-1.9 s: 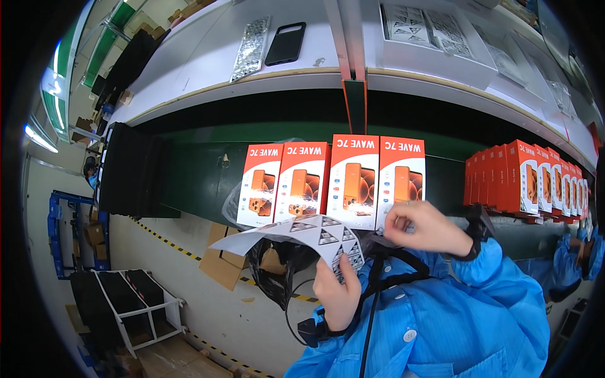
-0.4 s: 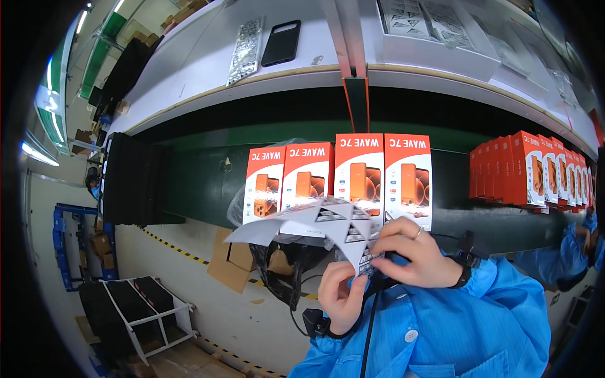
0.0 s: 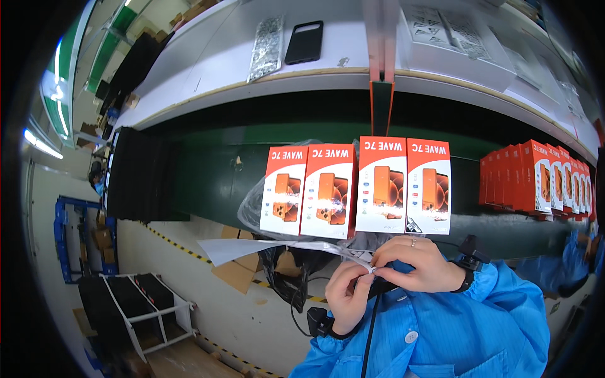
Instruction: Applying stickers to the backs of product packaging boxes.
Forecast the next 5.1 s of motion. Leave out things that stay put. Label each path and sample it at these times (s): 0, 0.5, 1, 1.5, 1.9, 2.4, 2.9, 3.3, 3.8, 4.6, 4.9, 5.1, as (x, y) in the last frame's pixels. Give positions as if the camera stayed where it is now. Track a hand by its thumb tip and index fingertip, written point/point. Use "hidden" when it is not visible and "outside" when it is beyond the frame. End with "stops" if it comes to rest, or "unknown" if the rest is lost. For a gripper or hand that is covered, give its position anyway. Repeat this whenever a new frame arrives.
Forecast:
white sheet of triangular stickers: (298, 248) (469, 173) (543, 189) (551, 207) (565, 202) (540, 203) (417, 185) (291, 280) (276, 273) (302, 257) (273, 263) (256, 259)
black triangular sticker: hidden hidden hidden hidden hidden hidden (452, 257) (377, 234) (366, 225) stops
left hand: (372, 273)/(367, 269) (467, 228)/(465, 221) (522, 247)/(524, 243) (529, 241)/(531, 235) (536, 252)/(539, 246) (514, 244)/(517, 238) (439, 262)/(439, 250) (318, 298)/(289, 287) (309, 295)/(276, 286) (322, 280)/(304, 267) (312, 286)/(296, 274) (307, 287)/(292, 276)
right hand: (382, 274)/(381, 263) (489, 231)/(489, 223) (534, 255)/(533, 247) (547, 254)/(545, 248) (550, 264)/(549, 258) (534, 260)/(533, 253) (461, 272)/(464, 265) (386, 240)/(389, 236) (372, 223)/(375, 224) (346, 276)/(349, 265) (330, 288)/(327, 274) (318, 289)/(320, 278)

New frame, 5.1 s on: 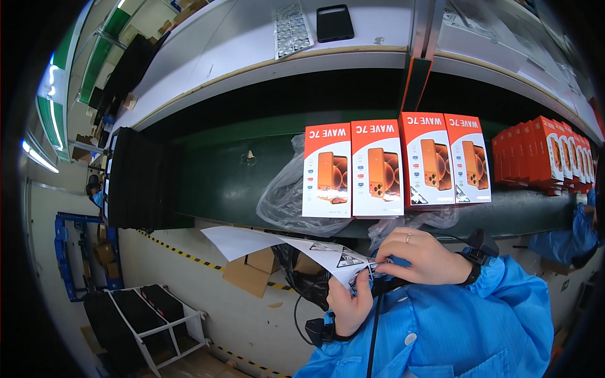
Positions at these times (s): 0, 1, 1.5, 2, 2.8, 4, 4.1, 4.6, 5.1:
white sheet of triangular stickers: (302, 249) (296, 240) (304, 251) (303, 268) (238, 240) (280, 195) (291, 183) (369, 143) (443, 161)
pair of orange phone boxes: (353, 169) (353, 169) (353, 169) (353, 169) (353, 169) (347, 160) (351, 156) (456, 129) (517, 148)
black triangular sticker: (375, 268) (359, 210) (357, 213) (357, 213) hidden (357, 200) (358, 198) (465, 180) (515, 198)
black triangular sticker: hidden hidden hidden (356, 280) (301, 219) (307, 202) (310, 200) hidden hidden
left hand: (362, 274)/(344, 265) (328, 260)/(315, 256) (339, 268)/(324, 263) (357, 290)/(348, 286) (270, 246)/(265, 243) (279, 195)/(291, 181) (292, 184)/(302, 175) (384, 184)/(389, 163) (463, 186)/(455, 170)
right hand: (382, 273)/(383, 260) (367, 208)/(370, 208) (359, 251)/(371, 231) (367, 287)/(361, 275) (306, 222)/(312, 218) (379, 206)/(395, 162) (373, 207)/(401, 160) (503, 162)/(506, 137) (545, 188)/(521, 156)

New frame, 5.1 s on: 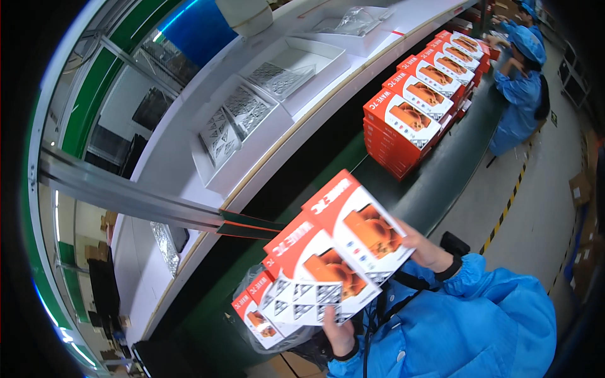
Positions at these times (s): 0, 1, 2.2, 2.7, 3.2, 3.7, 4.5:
white sheet of triangular stickers: (301, 301) (328, 224) (335, 192) (333, 194) hidden hidden hidden
pair of orange phone boxes: (342, 246) (381, 191) (380, 158) stops
left hand: (326, 307)/(324, 288) (369, 231)/(370, 228) (353, 196)/(355, 193) (353, 201)/(352, 196) unknown
right hand: (404, 243)/(374, 216) (400, 201)/(396, 199) (443, 188)/(440, 193) (454, 194)/(452, 197) (449, 255)/(452, 249) (459, 236)/(462, 234) (460, 228)/(462, 229)

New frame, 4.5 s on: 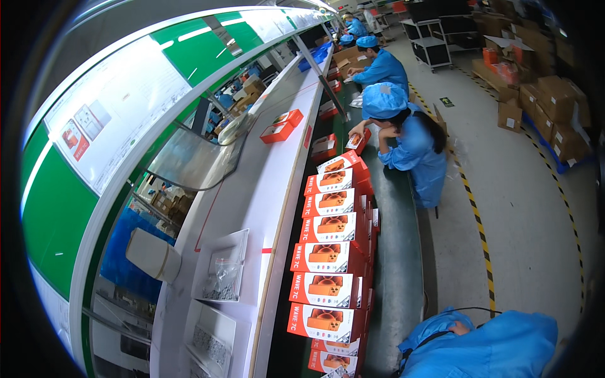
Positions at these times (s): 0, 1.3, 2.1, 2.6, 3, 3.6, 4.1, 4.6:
right hand: (442, 330)/(447, 324) outside unknown

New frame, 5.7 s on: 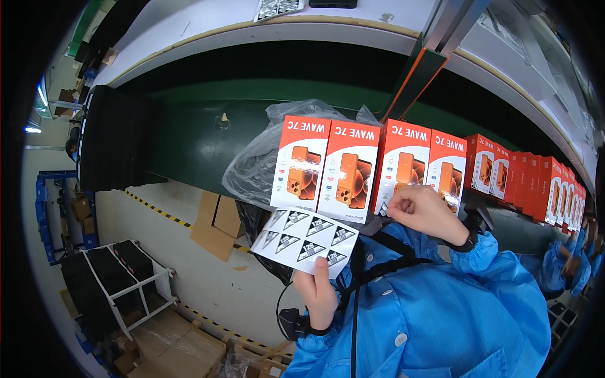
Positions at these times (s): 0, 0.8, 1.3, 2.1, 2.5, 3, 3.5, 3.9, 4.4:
white sheet of triangular stickers: (304, 240) (306, 245) (394, 276) (349, 271) (273, 246) (275, 239) (293, 248) (276, 249) (262, 233)
black triangular sticker: hidden hidden hidden (355, 278) (326, 212) (326, 209) (317, 207) (317, 207) hidden
black triangular sticker: hidden hidden hidden hidden hidden hidden (292, 247) (277, 245) (255, 227)
left hand: (317, 259)/(319, 249) (323, 263)/(318, 250) (378, 273)/(377, 264) (356, 283)/(350, 273) (276, 255)/(271, 253) (275, 247)/(272, 247) (294, 258)/(287, 246) (287, 254)/(280, 245) (259, 233)/(258, 224)
right hand: (392, 213)/(395, 212) (385, 212)/(395, 199) (403, 272)/(407, 259) (364, 282)/(362, 273) (335, 217)/(340, 214) (334, 212)/(341, 212) (307, 247)/(317, 235) (295, 250)/(293, 239) (274, 233)/(278, 227)

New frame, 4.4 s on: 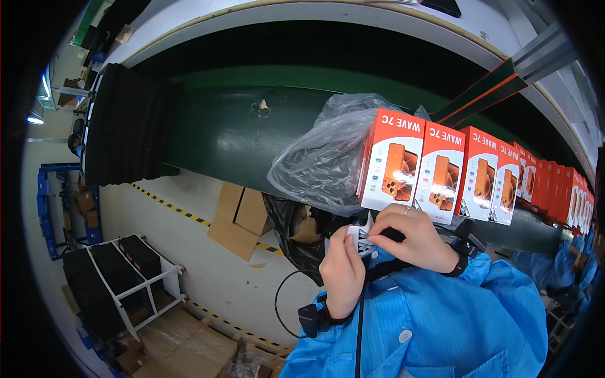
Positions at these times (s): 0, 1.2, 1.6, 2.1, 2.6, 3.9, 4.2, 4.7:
white sheet of triangular stickers: (358, 238) (329, 223) (333, 238) (370, 191) (478, 198) (531, 174) (545, 204) (514, 236)
pair of orange phone boxes: (418, 166) (418, 166) (417, 161) (406, 134) (510, 151) (543, 164) stops
black triangular sticker: (367, 233) (366, 200) (372, 191) hidden hidden hidden hidden hidden
black triangular sticker: hidden hidden hidden hidden hidden hidden (545, 215) (522, 236)
left hand: (354, 238)/(351, 228) (321, 226)/(318, 217) (306, 231)/(316, 212) (348, 145)/(350, 137) (476, 162)/(464, 155) (528, 155)/(522, 147) (547, 196)/(541, 192) (515, 240)/(510, 233)
right hand: (375, 238)/(379, 230) (373, 204)/(380, 201) (428, 199)/(445, 168) (439, 176)/(460, 143) (535, 196)/(535, 171) (542, 202)/(536, 195) (546, 221)/(542, 220) (523, 238)/(526, 231)

